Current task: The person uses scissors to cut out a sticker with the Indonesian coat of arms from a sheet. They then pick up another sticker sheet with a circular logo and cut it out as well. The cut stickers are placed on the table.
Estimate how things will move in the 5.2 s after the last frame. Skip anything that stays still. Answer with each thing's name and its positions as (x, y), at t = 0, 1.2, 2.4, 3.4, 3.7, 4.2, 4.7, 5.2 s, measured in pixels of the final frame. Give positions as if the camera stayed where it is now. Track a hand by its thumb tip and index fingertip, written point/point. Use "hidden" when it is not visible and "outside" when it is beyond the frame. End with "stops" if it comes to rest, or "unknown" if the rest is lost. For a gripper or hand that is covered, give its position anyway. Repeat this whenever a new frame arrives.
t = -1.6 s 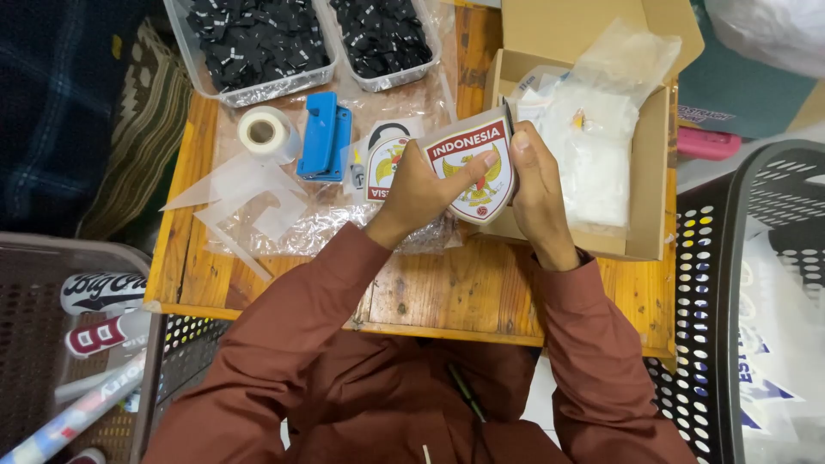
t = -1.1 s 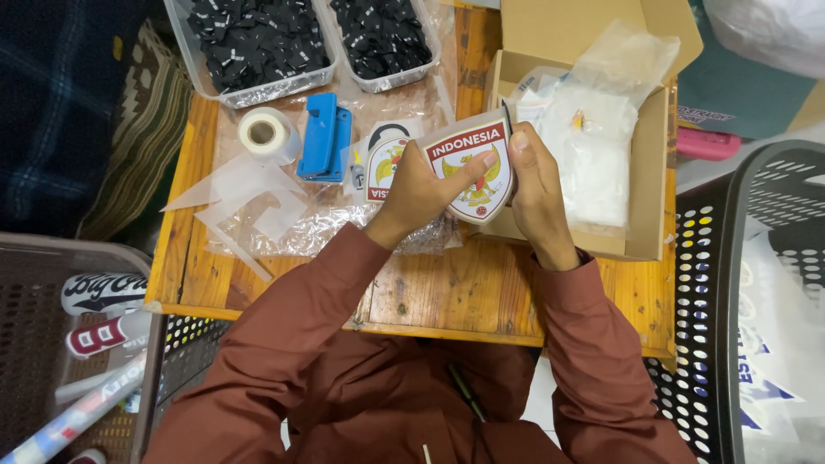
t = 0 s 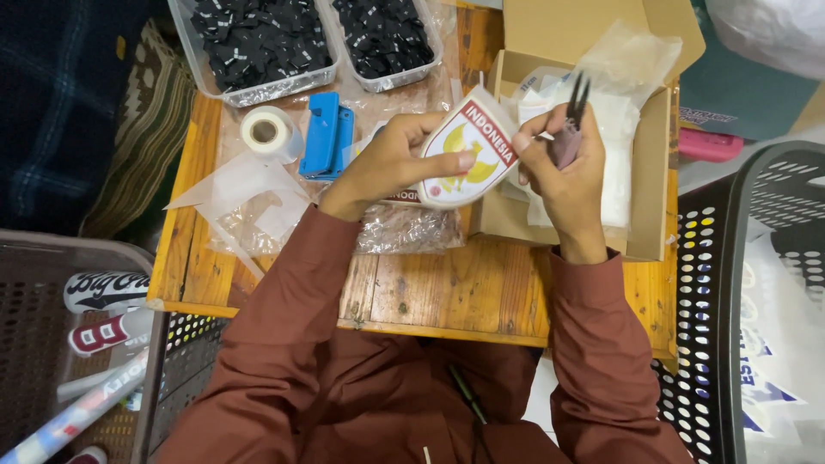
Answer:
pink-handled thread snips: (569, 131) (557, 131) (493, 169) stops
Indonesia shield sticker: (467, 152) (463, 110) (422, 86) (438, 101) stops
left hand: (477, 165)/(479, 150) (480, 126)/(463, 117) (456, 110)/(447, 91) (474, 125)/(460, 105) stops
right hand: (519, 135)/(549, 126) (508, 133)/(538, 130) (501, 143)/(479, 161) (507, 143)/(478, 153) stops

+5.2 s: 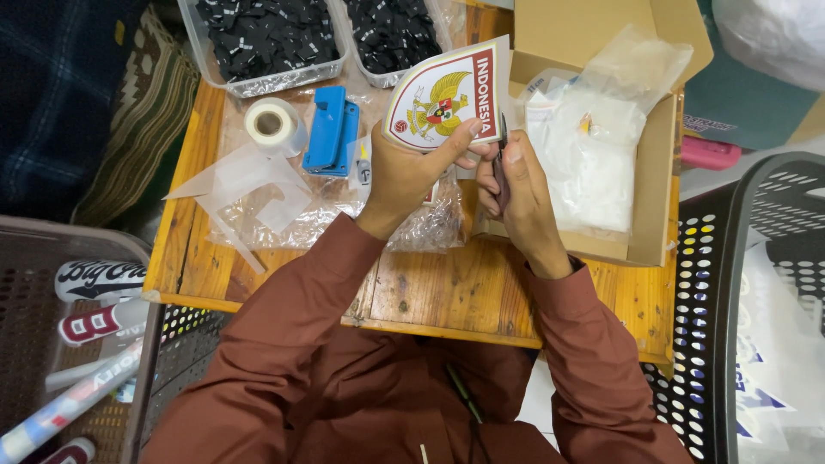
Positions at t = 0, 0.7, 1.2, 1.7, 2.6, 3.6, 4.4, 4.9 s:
pink-handled thread snips: (500, 165) (500, 164) (503, 165) (507, 163) (513, 154) (519, 147) (529, 132) (532, 127)
Indonesia shield sticker: (445, 99) (445, 98) (451, 103) (454, 108) (463, 118) (469, 124) (475, 132) (478, 136)
left hand: (483, 126)/(468, 101) (479, 125)/(466, 103) (484, 128)/(470, 104) (487, 136)/(476, 111) (497, 146)/(485, 123) (506, 157)/(493, 129) (507, 164)/(496, 135) (512, 167)/(499, 138)
right hand: (515, 144)/(486, 153) (515, 144)/(490, 155) (517, 145)/(492, 156) (520, 143)/(496, 154) (524, 142)/(501, 149) (529, 142)/(503, 146) (536, 139)/(505, 143) (541, 137)/(506, 139)

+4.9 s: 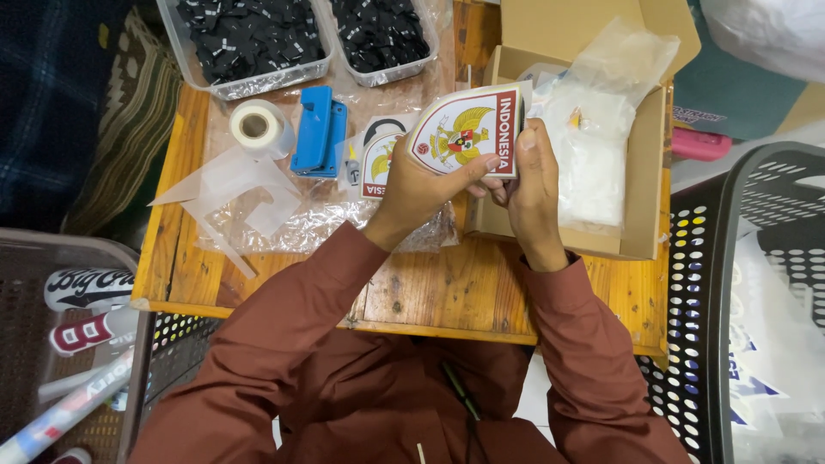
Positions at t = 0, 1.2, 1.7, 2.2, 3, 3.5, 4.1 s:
pink-handled thread snips: (521, 124) (533, 116) (538, 111) (537, 112) (538, 111) (538, 111) (502, 152)
Indonesia shield sticker: (467, 134) (478, 140) (483, 143) (482, 144) (483, 146) (482, 146) (379, 57)
left hand: (502, 164)/(488, 135) (480, 142)/(479, 149) (490, 145)/(487, 142) (491, 145)/(487, 138) (492, 147)/(492, 134) (491, 147)/(489, 134) (373, 63)/(374, 46)
right hand: (530, 134)/(496, 136) (541, 131)/(507, 131) (546, 131)/(513, 133) (545, 134)/(513, 135) (549, 127)/(512, 129) (547, 129)/(510, 126) (511, 134)/(492, 157)

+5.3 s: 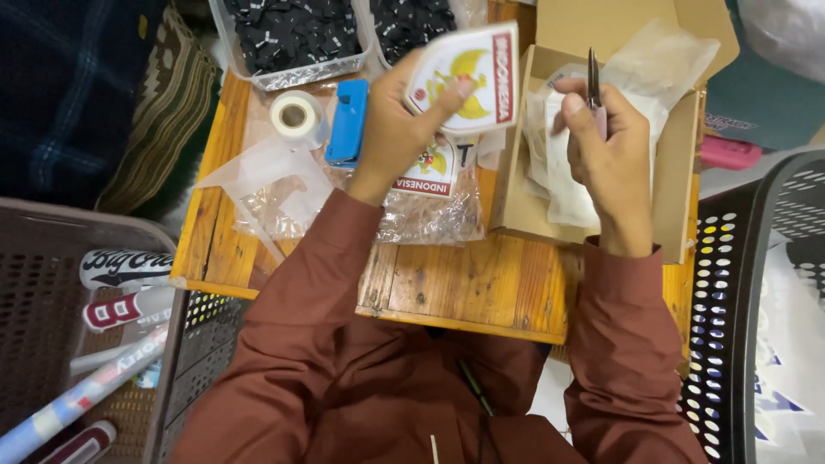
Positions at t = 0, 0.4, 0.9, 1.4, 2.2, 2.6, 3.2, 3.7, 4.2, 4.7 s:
pink-handled thread snips: (596, 103) (598, 107) (632, 99) (620, 102) (587, 116) (583, 118) (582, 119) (596, 113) (581, 117) (575, 122)
Indonesia shield sticker: (467, 81) (519, 94) (560, 88) (543, 109) (515, 138) (512, 144) (516, 146) (527, 147) (511, 139) (516, 143)
Indonesia shield sticker: (429, 168) (429, 168) (429, 168) (429, 168) (429, 168) (429, 168) (429, 168) (474, 141) (494, 125) (516, 122)
translucent sheet with black circular logo: (423, 124) (423, 124) (423, 124) hidden hidden hidden hidden (429, 151) (458, 167) (465, 161)
translucent BIG ORET lettering sticker: (465, 152) (465, 152) (465, 152) (465, 152) (465, 152) (465, 152) (465, 152) (476, 94) (459, 84) (450, 91)
left hand: (469, 86)/(464, 67) (516, 163)/(488, 77) (432, 84)/(429, 23) (405, 161)/(471, 153) (401, 159)/(452, 141) (397, 182)/(446, 141) (408, 179)/(430, 147) (454, 120)/(459, 100) (478, 124)/(431, 71) (466, 107)/(464, 90)
right hand: (572, 97)/(559, 89) (555, 113)/(568, 97) (595, 95)/(607, 87) (583, 98)/(589, 90) (550, 122)/(554, 110) (549, 124)/(553, 111) (548, 125)/(552, 113) (563, 121)/(562, 106) (545, 117)/(552, 108) (537, 122)/(547, 114)

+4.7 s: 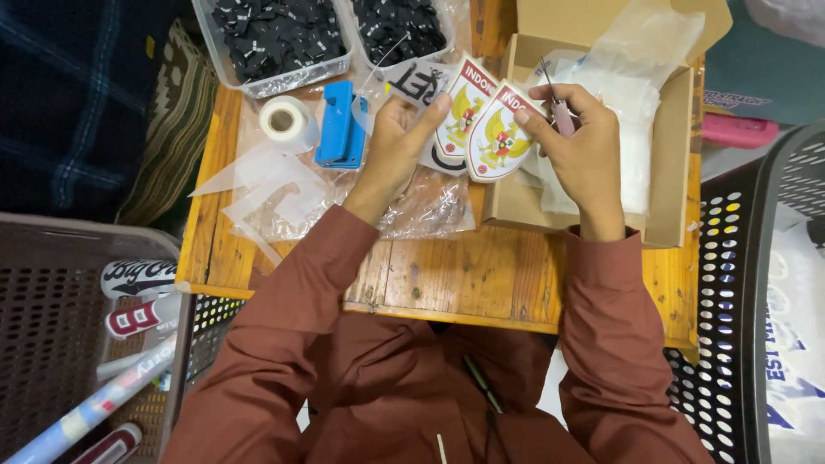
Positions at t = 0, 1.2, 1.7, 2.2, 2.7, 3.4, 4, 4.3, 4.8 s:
pink-handled thread snips: (559, 110) (581, 100) (576, 112) (533, 146) (530, 138) (563, 109) (578, 105) (612, 90) (615, 88)
Indonesia shield sticker: (501, 134) (522, 122) (524, 150) (500, 183) (500, 177) (508, 145) (521, 131) (550, 116) (548, 117)
Indonesia shield sticker: (464, 110) (484, 101) (485, 125) (454, 174) (454, 159) (468, 120) (482, 103) (522, 78) (530, 77)
translucent sheet with black circular logo: (445, 155) (476, 70) (440, 93) (432, 175) (432, 144) (474, 71) (491, 59) (523, 45) (513, 62)
translucent BIG ORET lettering sticker: (416, 85) (421, 69) (381, 46) (443, 95) (426, 76) (407, 79) (403, 68) (414, 68) (422, 106)
left hand: (447, 101)/(446, 84) (459, 117)/(445, 99) (412, 69)/(383, 106) (459, 119)/(438, 135) (434, 90)/(428, 97) (411, 85)/(405, 65) (412, 80)/(398, 41) (403, 86)/(388, 52) (436, 115)/(422, 129)
right hand: (521, 112)/(531, 103) (542, 103)/(556, 101) (539, 128)/(551, 119) (502, 161)/(507, 149) (502, 150)/(507, 146) (526, 120)/(541, 121) (542, 110)/(548, 105) (573, 92)/(587, 95) (575, 91)/(587, 94)

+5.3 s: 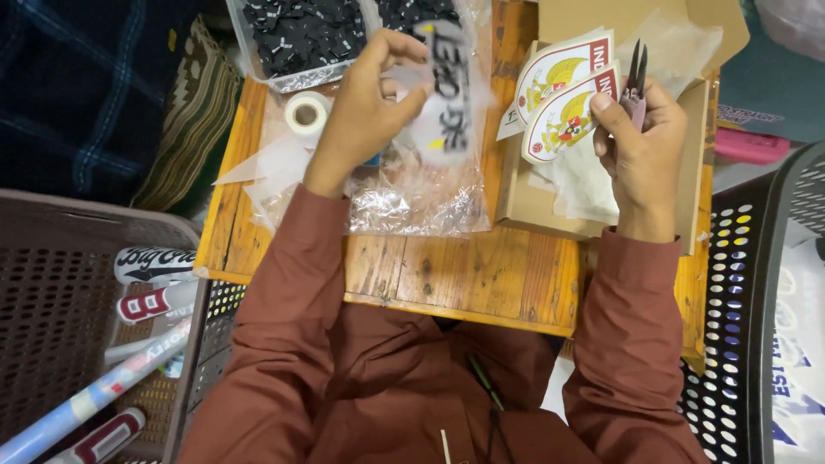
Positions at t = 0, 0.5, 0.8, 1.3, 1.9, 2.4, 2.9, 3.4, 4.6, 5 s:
pink-handled thread snips: (634, 98) (628, 99) (619, 103) (558, 127) (546, 126) (531, 140) (536, 146) (537, 132) (527, 139) (525, 141)
Indonesia shield sticker: (567, 121) (564, 123) (555, 125) (506, 156) (499, 149) (493, 163) (495, 162) (487, 145) (467, 138) (465, 140)
Indonesia shield sticker: (561, 75) (554, 76) (545, 80) (486, 127) (478, 121) (460, 149) (463, 148) (451, 132) hidden hidden
translucent sheet with black circular logo: (513, 119) (507, 124) (500, 128) (468, 92) (467, 97) (490, 99) stops
translucent BIG ORET lettering sticker: (449, 93) (445, 142) (445, 142) hidden hidden hidden hidden hidden hidden hidden
left hand: (428, 88)/(425, 58) (441, 110)/(476, 110) (460, 91)/(468, 78) (457, 129)/(458, 106) (456, 128)/(460, 107) (459, 136)/(458, 105) (457, 131)/(472, 110) (472, 148)/(462, 88) (446, 124)/(457, 82) (447, 124)/(465, 90)
right hand: (594, 95)/(604, 99) (590, 99)/(603, 102) (580, 105)/(592, 104) (523, 133)/(533, 131) (513, 129)/(527, 121) (500, 145)/(511, 126) (509, 147)/(509, 137) (510, 131)/(515, 119) (501, 142)/(511, 116) (499, 141)/(507, 142)

